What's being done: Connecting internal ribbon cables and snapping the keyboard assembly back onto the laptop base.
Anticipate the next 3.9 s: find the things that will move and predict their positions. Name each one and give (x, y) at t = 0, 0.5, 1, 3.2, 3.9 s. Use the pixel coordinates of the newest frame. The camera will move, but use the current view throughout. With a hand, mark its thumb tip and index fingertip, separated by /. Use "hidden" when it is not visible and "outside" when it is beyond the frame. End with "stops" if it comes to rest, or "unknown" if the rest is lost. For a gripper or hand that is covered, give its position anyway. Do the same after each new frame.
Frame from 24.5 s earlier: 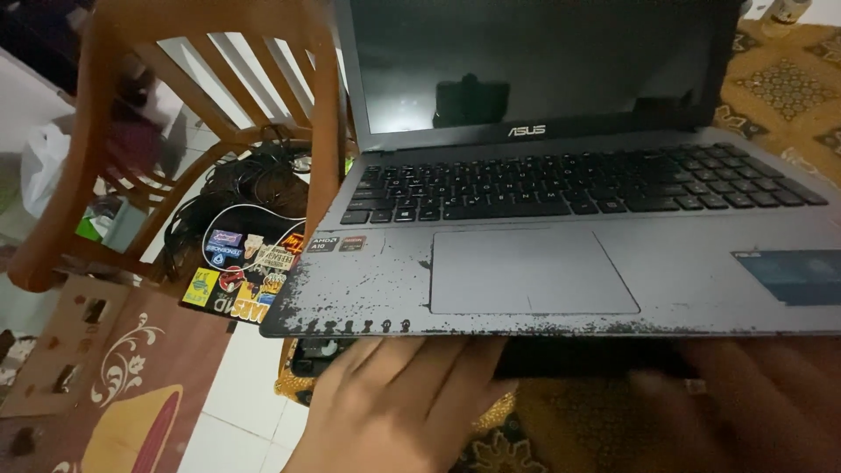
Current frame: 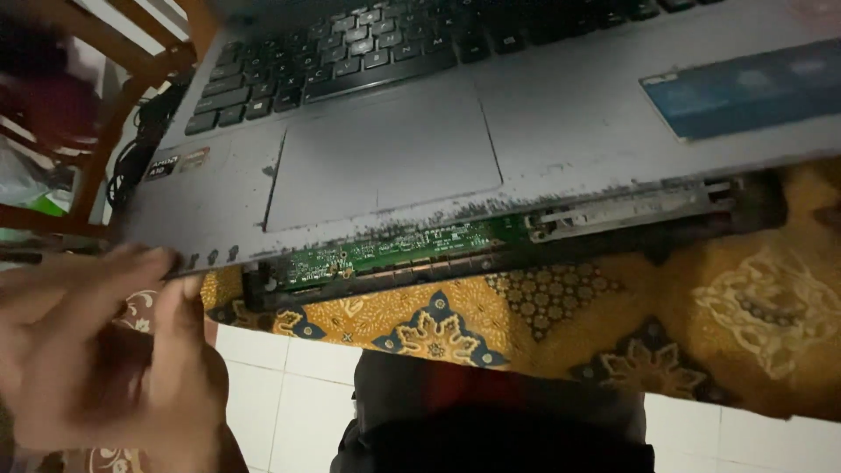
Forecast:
gray laptop keyboard and palmrest assembly: (473, 68) (478, 76) (460, 103) (448, 146) (452, 126)
left hand: (182, 264)/(160, 253) (187, 273)/(159, 255) (164, 282)/(142, 273) (224, 353)/(197, 341) (192, 353)/(161, 336)

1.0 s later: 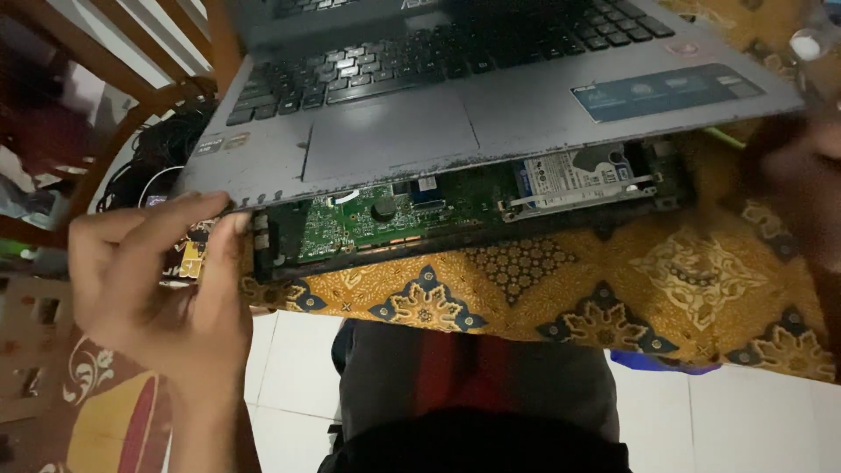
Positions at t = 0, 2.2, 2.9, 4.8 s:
gray laptop keyboard and palmrest assembly: (463, 80) (447, 128) (450, 114) (476, 166)
left hand: (231, 204)/(214, 196) (269, 273)/(249, 258) (248, 263)/(226, 246) (248, 57)/(257, 72)

